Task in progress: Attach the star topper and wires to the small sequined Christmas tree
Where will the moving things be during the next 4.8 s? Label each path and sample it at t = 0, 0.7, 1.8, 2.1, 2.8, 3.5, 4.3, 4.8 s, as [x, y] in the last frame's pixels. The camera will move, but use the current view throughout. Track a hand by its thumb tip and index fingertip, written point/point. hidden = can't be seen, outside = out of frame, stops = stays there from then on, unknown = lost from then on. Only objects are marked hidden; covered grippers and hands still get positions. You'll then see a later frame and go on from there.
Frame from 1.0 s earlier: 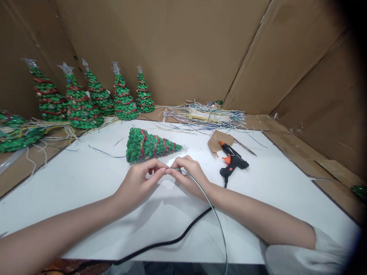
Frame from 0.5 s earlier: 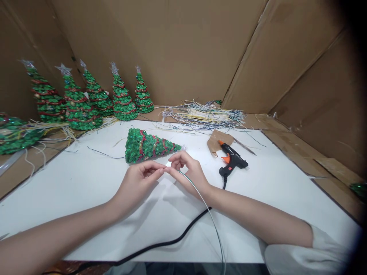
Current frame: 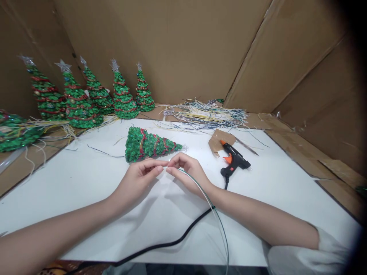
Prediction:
thin green and white wire pair: [213, 208] [219, 198] [216, 209] [227, 155] [173, 176] [220, 179] hidden hidden
left hand: [165, 167]/[169, 168] [167, 173]/[164, 178] [162, 178]/[159, 185] [157, 178]/[156, 183] [164, 180]/[163, 186] [161, 176]/[162, 182] [133, 137]/[135, 148] [126, 132]/[131, 145]
right hand: [167, 169]/[170, 169] [170, 166]/[170, 167] [165, 176]/[170, 182] [194, 144]/[180, 174] [179, 180]/[176, 180] [171, 176]/[172, 179] [183, 147]/[181, 150] [181, 150]/[179, 153]

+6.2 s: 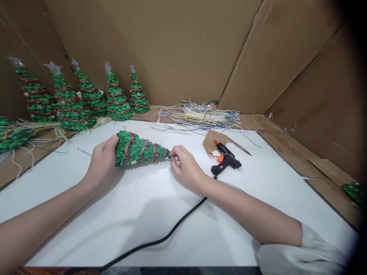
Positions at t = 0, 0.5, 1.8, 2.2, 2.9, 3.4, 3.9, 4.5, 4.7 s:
thin green and white wire pair: [221, 182] hidden hidden hidden hidden [211, 174] hidden hidden hidden

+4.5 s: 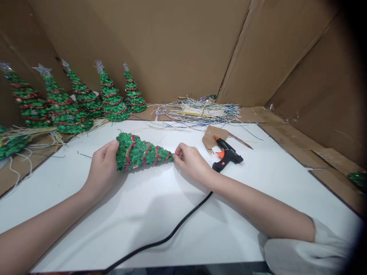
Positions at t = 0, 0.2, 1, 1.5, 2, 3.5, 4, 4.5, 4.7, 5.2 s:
thin green and white wire pair: hidden hidden [222, 177] [221, 176] [221, 175] [220, 174] [221, 175] [223, 176] [223, 175] [220, 168]
left hand: [117, 141]/[117, 156] [117, 141]/[120, 154] [115, 140]/[115, 156] [113, 138]/[120, 144] [114, 138]/[120, 145] [117, 140]/[122, 149] [115, 141]/[117, 154] [117, 141]/[119, 152] stops

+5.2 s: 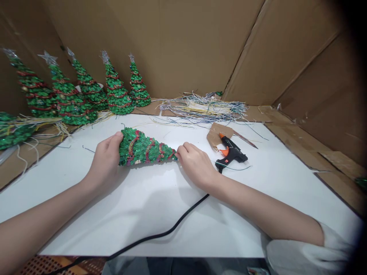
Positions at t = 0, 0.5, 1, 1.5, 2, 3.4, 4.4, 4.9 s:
thin green and white wire pair: [224, 166] [221, 169] [223, 161] [223, 162] [224, 166] [224, 167] hidden [242, 172]
right hand: [179, 154]/[179, 156] [179, 156]/[177, 158] [182, 152]/[183, 153] [179, 155]/[179, 160] [179, 153]/[179, 158] [183, 157]/[184, 164] [185, 159]/[187, 168] [186, 156]/[184, 161]

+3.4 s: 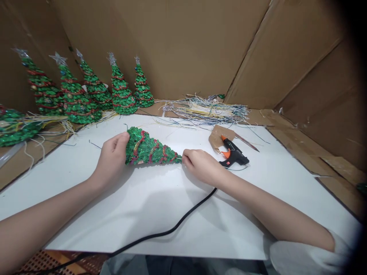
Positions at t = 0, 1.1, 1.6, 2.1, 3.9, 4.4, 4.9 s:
thin green and white wire pair: [227, 168] hidden [244, 174] hidden [239, 178] [229, 170] [228, 168]
right hand: [185, 157]/[187, 164] [187, 159]/[190, 168] [189, 157]/[187, 162] [186, 157]/[183, 159] [183, 155]/[180, 158] [185, 154]/[183, 156] [185, 154]/[183, 158]

